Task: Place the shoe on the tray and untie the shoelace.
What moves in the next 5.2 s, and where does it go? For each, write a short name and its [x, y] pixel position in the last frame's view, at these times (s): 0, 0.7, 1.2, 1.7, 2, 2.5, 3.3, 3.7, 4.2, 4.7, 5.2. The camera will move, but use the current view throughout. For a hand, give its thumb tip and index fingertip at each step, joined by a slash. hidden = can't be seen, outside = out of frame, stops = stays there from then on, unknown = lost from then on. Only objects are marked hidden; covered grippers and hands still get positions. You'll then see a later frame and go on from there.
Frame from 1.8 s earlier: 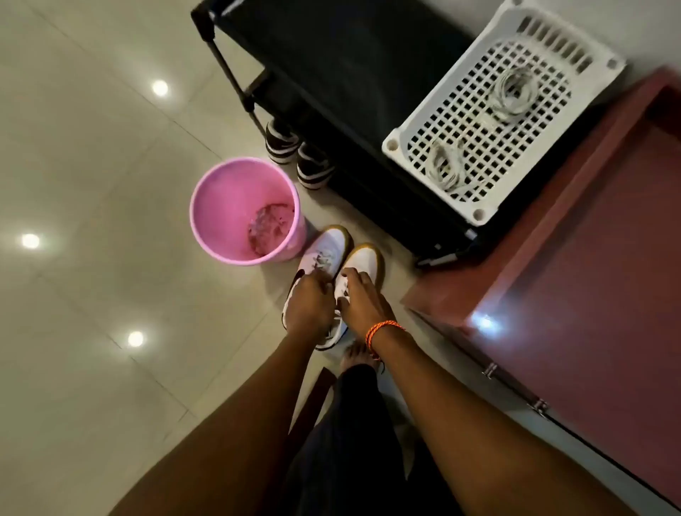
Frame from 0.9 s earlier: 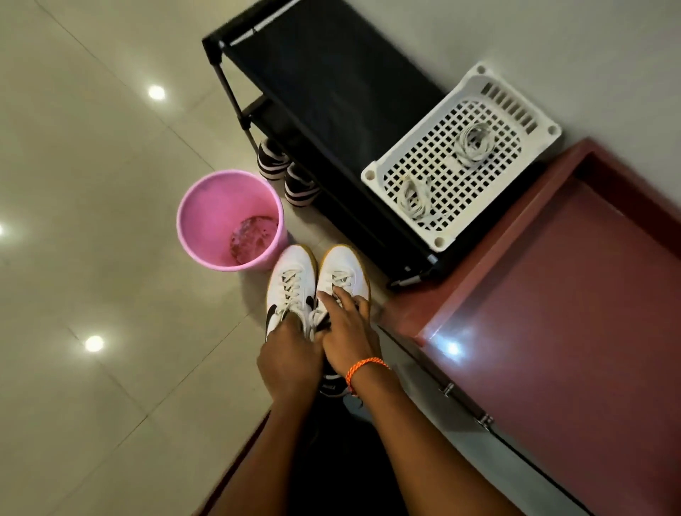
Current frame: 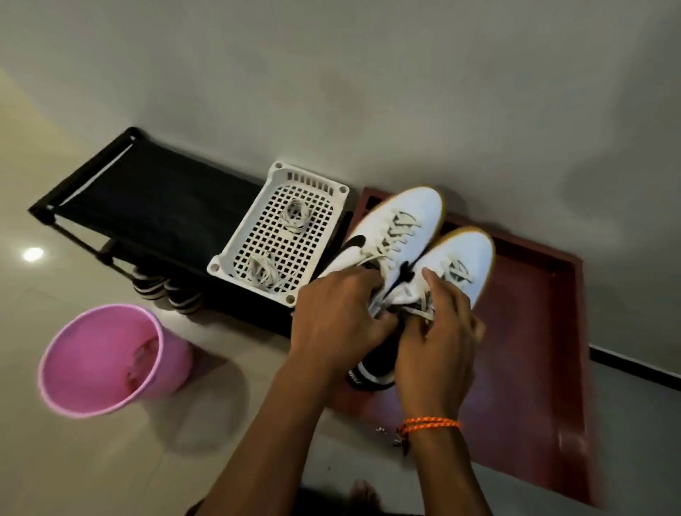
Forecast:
white sneaker with gum sole: [438, 289] [438, 383] [441, 344] [421, 324] [421, 335] [414, 330] stops
white sneaker with gum sole: [381, 243] [568, 413] [522, 364] [538, 368] [545, 366] stops
white shoelace: [453, 275] [457, 364] [448, 330] [439, 297] [433, 315] [435, 313] [418, 317] [415, 324] [424, 316] [426, 319] [420, 325]
left hand: [393, 313]/[366, 306] [435, 304]/[451, 294] [475, 302]/[484, 275] [441, 333]/[430, 277] [435, 297]/[430, 281] [411, 226]/[425, 232] [403, 288]/[411, 267] [420, 309]/[422, 274] [422, 313]/[415, 274] [429, 317]/[425, 278] [426, 315]/[425, 277]
right hand: [425, 323]/[430, 267] [475, 332]/[489, 305] [479, 360]/[512, 328] [485, 356]/[548, 331] [486, 295]/[491, 285] [518, 268]/[523, 271] [478, 302]/[472, 287] [422, 289]/[420, 289] [462, 281]/[448, 287] [443, 284]/[438, 290] [427, 291]/[423, 294]

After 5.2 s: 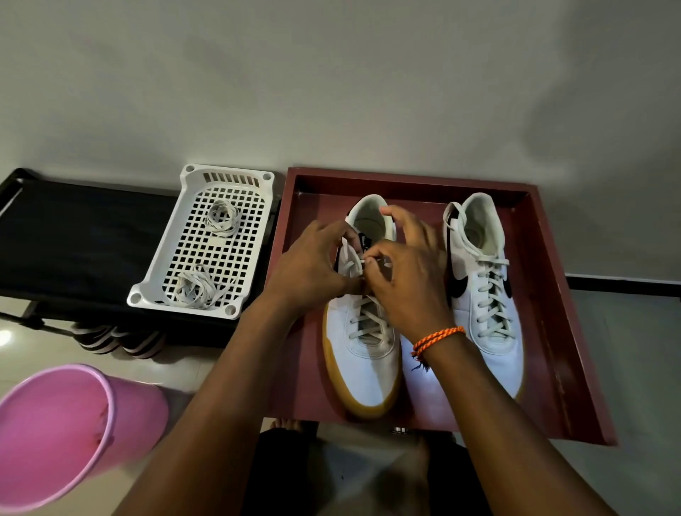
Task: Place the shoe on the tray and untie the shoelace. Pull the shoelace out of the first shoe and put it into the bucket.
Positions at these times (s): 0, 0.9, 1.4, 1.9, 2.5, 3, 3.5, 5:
white shoelace: [367, 300] [373, 285] [372, 287] [367, 300] [380, 292] [370, 301] [364, 296] [366, 293]
left hand: [373, 287]/[361, 246] [372, 287]/[358, 248] [373, 287]/[358, 247] [370, 287]/[360, 248] [369, 279]/[358, 245] [371, 258]/[376, 266] [366, 236]/[371, 236] [361, 236]/[376, 240]
right hand: [367, 260]/[364, 265] [415, 232]/[402, 236] [398, 237]/[391, 245] [370, 254]/[368, 263] [460, 224]/[447, 238] [371, 279]/[377, 245] [373, 269]/[380, 242] [375, 269]/[380, 243]

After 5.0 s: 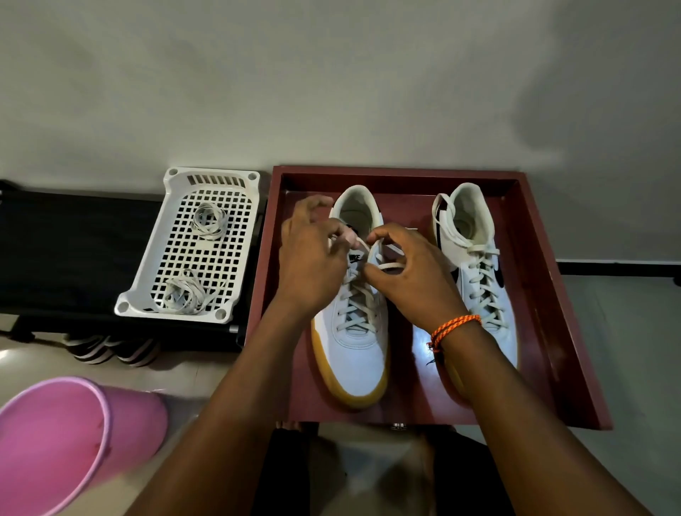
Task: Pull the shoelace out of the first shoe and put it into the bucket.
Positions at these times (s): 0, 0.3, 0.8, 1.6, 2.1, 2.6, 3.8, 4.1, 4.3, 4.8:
white shoelace: [356, 290] [357, 283] [356, 282] [356, 292] [357, 294] [357, 294] [349, 292] [352, 290] [343, 293] [340, 287]
left hand: [349, 232]/[364, 235] [319, 223]/[336, 213] [319, 217]/[326, 218] [338, 227]/[346, 233] [358, 238]/[330, 242] [337, 248]/[333, 246] [327, 249]/[331, 257] stops
right hand: [365, 265]/[369, 239] [366, 266]/[372, 243] [364, 267]/[371, 243] [366, 264]/[370, 242] [359, 256]/[368, 236] [373, 257]/[360, 247] [355, 259]/[358, 271] [365, 256]/[350, 251] [352, 271]/[345, 277] [348, 267]/[342, 273]

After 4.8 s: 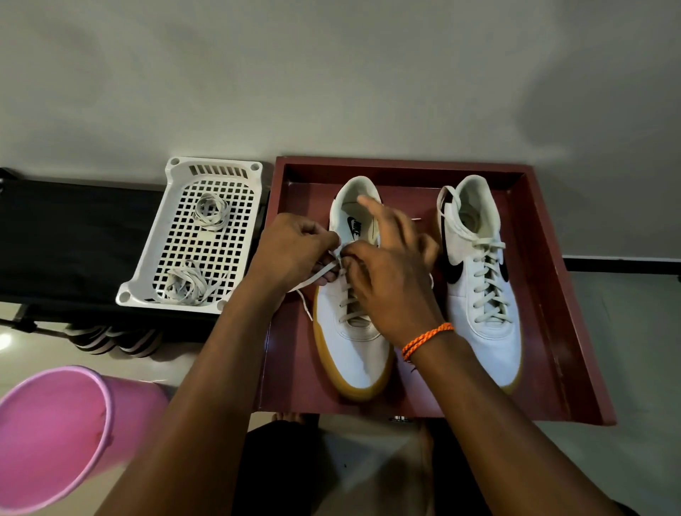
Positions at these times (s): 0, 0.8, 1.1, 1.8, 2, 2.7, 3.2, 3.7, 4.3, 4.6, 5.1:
white shoelace: [343, 279] [351, 279] [347, 281] [347, 282] [354, 281] [371, 281] [350, 284] [354, 282] [356, 294] [356, 281] [355, 289]
left hand: [332, 241]/[336, 252] [332, 240]/[337, 249] [333, 240]/[336, 249] [331, 239]/[335, 249] [331, 240]/[334, 249] [328, 235]/[329, 249] [338, 229]/[352, 222] [361, 242]/[364, 254] [367, 257]/[373, 257] [360, 232]/[370, 226] [360, 244]/[369, 249]
right hand: [351, 259]/[345, 265] [365, 249]/[363, 259] [357, 258]/[347, 261] [352, 260]/[350, 266] [364, 247]/[364, 254] [478, 195]/[464, 197] [378, 250]/[365, 200] [354, 267]/[367, 225] [363, 265]/[374, 227] stops

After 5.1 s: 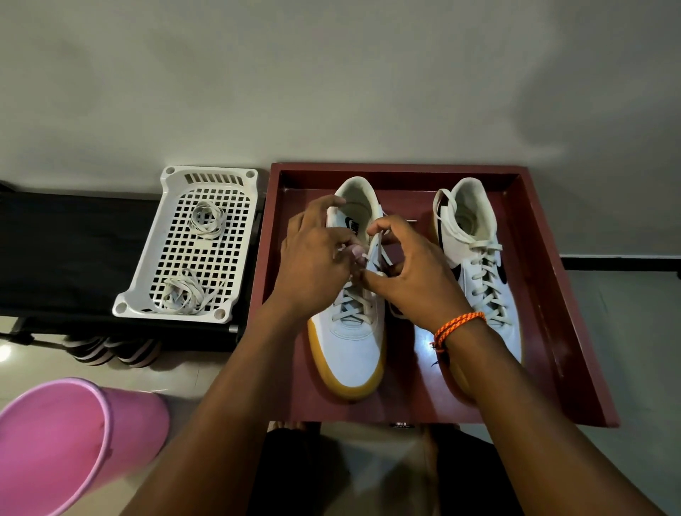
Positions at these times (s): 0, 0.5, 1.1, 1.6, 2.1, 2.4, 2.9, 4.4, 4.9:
white shoelace: [352, 295] [356, 298] [355, 285] [351, 285] [353, 292] [352, 283] [353, 283] [355, 293] [336, 286]
left hand: [357, 249]/[366, 254] [361, 256]/[366, 256] [348, 243]/[372, 237] [336, 225]/[355, 213] [362, 235]/[375, 235] [335, 213]/[349, 215] [336, 207]/[348, 227] [339, 252]/[331, 239] [335, 248]/[334, 243]
right hand: [358, 270]/[372, 231] [359, 270]/[373, 231] [357, 272]/[373, 231] [355, 273]/[371, 233] [360, 270]/[371, 232] [356, 273]/[372, 233] [353, 272]/[371, 232] [376, 264]/[364, 234] [349, 274]/[345, 276]

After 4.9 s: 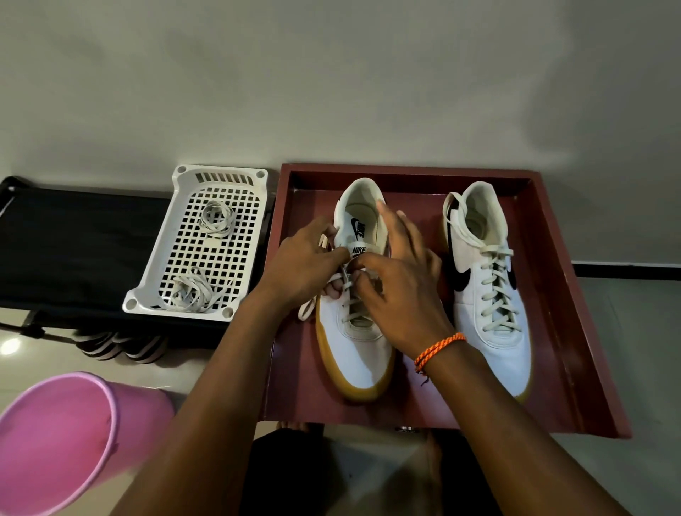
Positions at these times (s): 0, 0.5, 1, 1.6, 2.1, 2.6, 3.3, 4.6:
left hand: [345, 249]/[343, 244] [343, 252]/[343, 249] [348, 247]/[342, 259] stops
right hand: [358, 276]/[354, 277] [370, 262]/[370, 267] [357, 278]/[352, 282] [357, 274]/[354, 283] [361, 270]/[350, 268] [371, 259]/[358, 255] [365, 264]/[349, 260] [359, 276]/[352, 278]

